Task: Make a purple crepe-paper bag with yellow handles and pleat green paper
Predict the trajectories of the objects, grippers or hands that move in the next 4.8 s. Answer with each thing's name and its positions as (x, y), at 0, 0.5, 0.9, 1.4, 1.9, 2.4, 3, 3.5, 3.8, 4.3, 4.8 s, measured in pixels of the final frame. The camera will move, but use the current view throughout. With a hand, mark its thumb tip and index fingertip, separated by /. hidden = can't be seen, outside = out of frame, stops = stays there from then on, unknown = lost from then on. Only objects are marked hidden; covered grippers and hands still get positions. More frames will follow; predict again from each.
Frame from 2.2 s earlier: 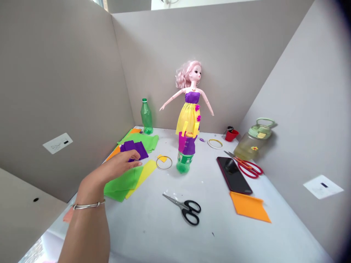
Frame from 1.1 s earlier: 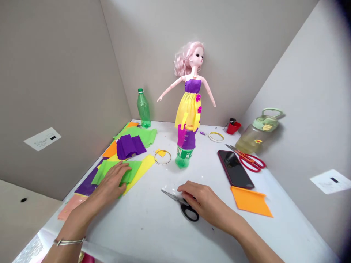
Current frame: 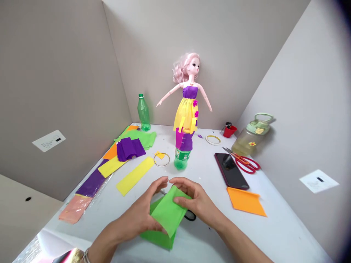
small folded green crepe paper: (166, 216) (164, 217) (162, 198) (169, 197) (110, 162) (119, 168) stops
large green crepe paper sheet: (139, 138) (139, 138) (139, 138) (139, 138) (139, 138) (141, 135) (127, 109) (128, 162) (166, 191) (162, 182) (166, 193)
left hand: (167, 232)/(165, 179) (161, 205)/(162, 197) (153, 191)/(152, 190) (154, 196)/(151, 200) (101, 152)/(103, 151) (153, 139)/(151, 136) (120, 112)/(125, 109) (109, 156)/(108, 156) (142, 178)/(138, 180) (130, 178)/(133, 168) (127, 181)/(129, 175)
right hand: (174, 200)/(170, 183) (175, 196)/(172, 183) (180, 192)/(178, 189) (188, 180)/(188, 185) (176, 199)/(176, 202) (175, 202)/(172, 203) (177, 198)/(173, 200) (173, 206)/(171, 178) (182, 218)/(172, 177) (184, 189)/(178, 186) (187, 182)/(191, 190)

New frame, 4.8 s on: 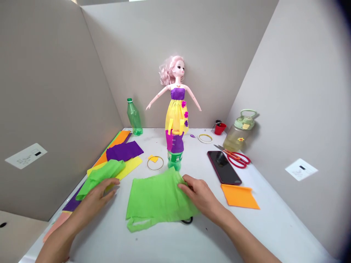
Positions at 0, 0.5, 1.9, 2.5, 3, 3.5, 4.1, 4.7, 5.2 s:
large green crepe paper sheet: (159, 199) (158, 197) (163, 173) (164, 172) (160, 173) (155, 201) (144, 200) (142, 208) (152, 211)
green bottle stand with purple and pink paper bags: (175, 150) (175, 150) (175, 150) (175, 150) (175, 150) (175, 150) (171, 138) stops
left hand: (120, 189)/(121, 183) (176, 185)/(178, 172) (156, 154)/(154, 154) (159, 150)/(159, 150) (151, 159)/(147, 161) (147, 179)/(146, 178) (144, 189)/(143, 188) (145, 190)/(145, 188) (155, 185)/(156, 183)
right hand: (181, 184)/(186, 192) (184, 182)/(186, 187) (195, 153)/(197, 152) (187, 149)/(185, 147) (190, 159)/(189, 159) (172, 169)/(177, 151) (169, 153)/(171, 144) (174, 156)/(177, 145) (178, 199)/(179, 197)

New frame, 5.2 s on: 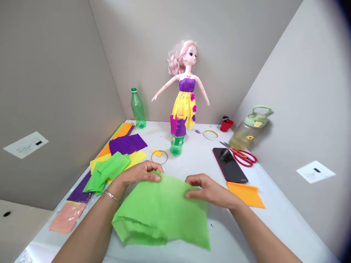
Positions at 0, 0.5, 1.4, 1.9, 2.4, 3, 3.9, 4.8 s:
large green crepe paper sheet: (162, 210) (185, 181) (179, 161) (181, 169) (181, 184) (180, 184) (181, 186) (204, 182)
right hand: (185, 196)/(185, 194) (223, 160)/(224, 158) (235, 152)/(234, 154) (224, 156)/(226, 158) (184, 173)/(183, 177) (182, 174)/(184, 178) (189, 172)/(187, 176) (226, 159)/(223, 160)

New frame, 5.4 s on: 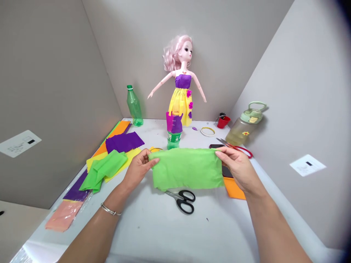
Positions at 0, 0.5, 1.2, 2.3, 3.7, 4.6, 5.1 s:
large green crepe paper sheet: (187, 169) (188, 171) (195, 174) (184, 174) (186, 174) (188, 177) (188, 177)
black-handled scissors: (181, 199) (181, 199) (181, 199) (181, 199) (181, 199) (137, 208) (135, 206)
left hand: (160, 159)/(151, 161) (160, 164)/(154, 167) (164, 179)/(160, 179) (154, 167)/(154, 155) (156, 171)/(161, 167) (139, 205)/(148, 208) (157, 181)/(157, 179)
right hand: (216, 153)/(213, 153) (214, 152)/(212, 153) (220, 152)/(217, 153) (203, 158)/(202, 159) (205, 161)/(202, 157) (206, 166)/(202, 159) (206, 166)/(203, 159)

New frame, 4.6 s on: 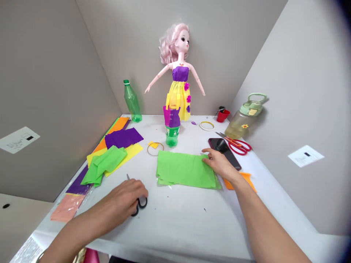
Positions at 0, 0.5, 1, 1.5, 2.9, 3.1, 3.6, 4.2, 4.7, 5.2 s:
large green crepe paper sheet: (186, 170) (187, 170) (182, 173) (182, 176) (179, 173) (179, 171) (179, 172) (177, 174) (180, 193) (178, 197)
black-handled scissors: (136, 199) (135, 192) stops
left hand: (138, 197)/(147, 199) (156, 175)/(155, 172) (145, 178)/(145, 175) (149, 170)/(154, 168) (158, 163)/(155, 163) (157, 163)/(150, 164) (159, 163)/(154, 157) (176, 174)/(171, 160) (184, 230)/(193, 228) (171, 194)/(173, 194)
right hand: (204, 159)/(201, 152) (204, 159)/(201, 153) (201, 163)/(195, 157) (201, 164)/(195, 159) (199, 163)/(195, 154) (200, 162)/(196, 153) (199, 163)/(195, 154) (195, 167)/(193, 156) (214, 230)/(204, 189) (194, 207)/(189, 185)

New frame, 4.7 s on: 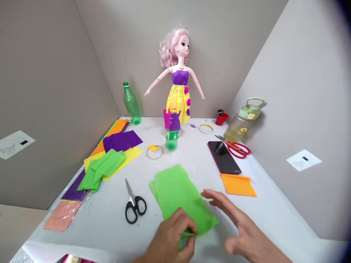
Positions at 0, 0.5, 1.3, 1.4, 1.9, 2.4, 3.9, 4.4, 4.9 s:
large green crepe paper sheet: (180, 199) (179, 203) (179, 193) (179, 194) (177, 191) (177, 191) (181, 200) (180, 201) (176, 196)
left hand: (185, 238)/(194, 236) (171, 200)/(174, 201) (172, 176)/(174, 178) (173, 175)/(174, 177) (174, 176)/(175, 173) (178, 179)/(176, 174) (179, 207)/(181, 211) (178, 194)/(180, 191) (183, 196)/(178, 190)
right hand: (216, 239)/(205, 194) (195, 213)/(189, 190) (198, 197)/(196, 179) (198, 197)/(196, 179) (194, 198)/(186, 186) (178, 213)/(174, 195) (203, 213)/(192, 205) (199, 195)/(193, 188) (189, 184)/(189, 187)

